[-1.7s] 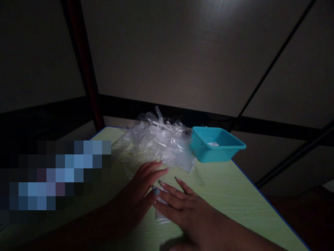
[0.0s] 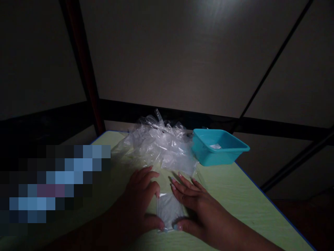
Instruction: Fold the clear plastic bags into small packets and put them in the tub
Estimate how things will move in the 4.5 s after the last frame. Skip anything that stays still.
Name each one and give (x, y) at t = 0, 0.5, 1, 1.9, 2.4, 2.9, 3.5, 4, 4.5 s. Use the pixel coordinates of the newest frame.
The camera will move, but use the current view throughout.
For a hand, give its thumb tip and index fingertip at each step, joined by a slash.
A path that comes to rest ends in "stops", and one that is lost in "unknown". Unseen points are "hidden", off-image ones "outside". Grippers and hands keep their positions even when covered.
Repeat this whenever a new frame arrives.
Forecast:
small folded clear plastic packet: (170, 211) (170, 212) (170, 213) (173, 212) (175, 212) (167, 211) (173, 201) (174, 210) (174, 210)
left hand: (160, 225)/(159, 199) (161, 225)/(163, 200) (166, 231)/(165, 204) outside/(185, 231) (179, 235)/(179, 222) (165, 241)/(173, 189) (168, 198)/(176, 197) (173, 209)/(178, 207) (171, 201)/(173, 204)
right hand: (177, 233)/(169, 186) (179, 232)/(170, 188) (197, 243)/(183, 226) (200, 238)/(185, 218) (201, 235)/(178, 223) (197, 238)/(173, 227) (199, 212)/(184, 216) (183, 207)/(191, 209) (182, 208)/(189, 207)

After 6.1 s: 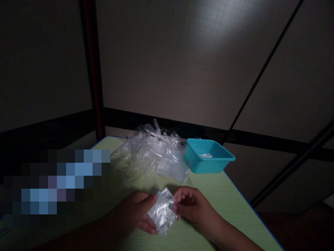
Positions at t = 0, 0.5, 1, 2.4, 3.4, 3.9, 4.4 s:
small folded clear plastic packet: (163, 211) (163, 212) (164, 206) (166, 218) (165, 197) (169, 198) (166, 198)
right hand: (172, 208)/(175, 208) (171, 210)/(174, 208) (172, 206)/(175, 208) (169, 203)/(173, 210) (172, 203)/(169, 203) (173, 202)/(174, 204) (169, 211)/(170, 210)

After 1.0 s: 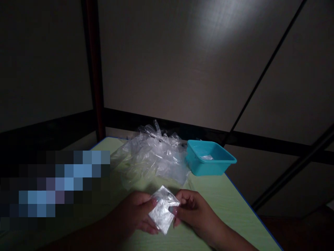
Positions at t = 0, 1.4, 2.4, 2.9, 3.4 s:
small folded clear plastic packet: (164, 209) (166, 222) (165, 200) (168, 202) (165, 202)
right hand: (172, 210)/(175, 212) (169, 206)/(173, 213) (171, 207)/(169, 207) (173, 205)/(174, 207) (169, 215)/(169, 214)

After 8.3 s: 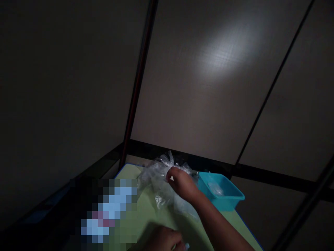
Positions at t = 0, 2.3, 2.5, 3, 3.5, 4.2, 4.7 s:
thin clear plastic bag: (166, 190) hidden (182, 211) (185, 215) (183, 239) (167, 241) outside
left hand: (187, 247)/outside (167, 176)/(165, 170) (162, 168)/(160, 162) (162, 177)/(161, 169) (171, 206)/(168, 189) (161, 210)/(158, 212) (166, 233)/(166, 228)

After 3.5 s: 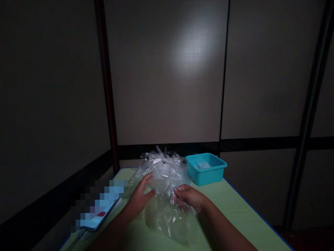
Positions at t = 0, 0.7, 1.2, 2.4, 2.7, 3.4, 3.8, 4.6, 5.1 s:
thin clear plastic bag: (167, 209) (161, 218) (162, 224) (161, 236) (155, 245) (148, 241) (157, 242) (163, 234) (166, 230)
left hand: (157, 188)/(155, 176) (152, 195)/(150, 198) (155, 211)/(155, 207) (156, 208)/(154, 207) (154, 196)/(154, 193) (161, 206)/(162, 190) (171, 234)/(164, 196) (164, 224)/(162, 203) (161, 223)/(161, 203)
right hand: (174, 188)/(172, 204) (174, 203)/(175, 204) (172, 197)/(175, 198) (169, 226)/(173, 223) (170, 233)/(176, 233) (154, 231)/(152, 202) (159, 221)/(160, 197) (164, 217)/(168, 194) (178, 220)/(180, 195)

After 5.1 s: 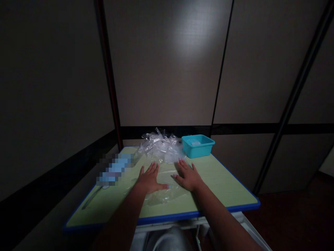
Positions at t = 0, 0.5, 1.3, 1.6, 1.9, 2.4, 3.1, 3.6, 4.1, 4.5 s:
thin clear plastic bag: (164, 184) (164, 182) (162, 184) (162, 185) (160, 185) (162, 187) (160, 188) (161, 189) (153, 192) (154, 190)
left hand: (161, 181)/(160, 169) (162, 180)/(162, 167) (156, 178)/(155, 172) (153, 194)/(153, 187) (152, 198)/(150, 193) (162, 187)/(161, 179) (165, 211)/(163, 181) (165, 209)/(162, 181) (141, 220)/(140, 184) (156, 226)/(156, 188)
right hand: (174, 176)/(176, 163) (172, 177)/(174, 165) (174, 178)/(175, 169) (174, 178)/(174, 168) (174, 178)/(174, 168) (173, 172)/(174, 165) (161, 181)/(162, 166) (168, 188)/(171, 174) (167, 195)/(172, 174) (159, 200)/(162, 178)

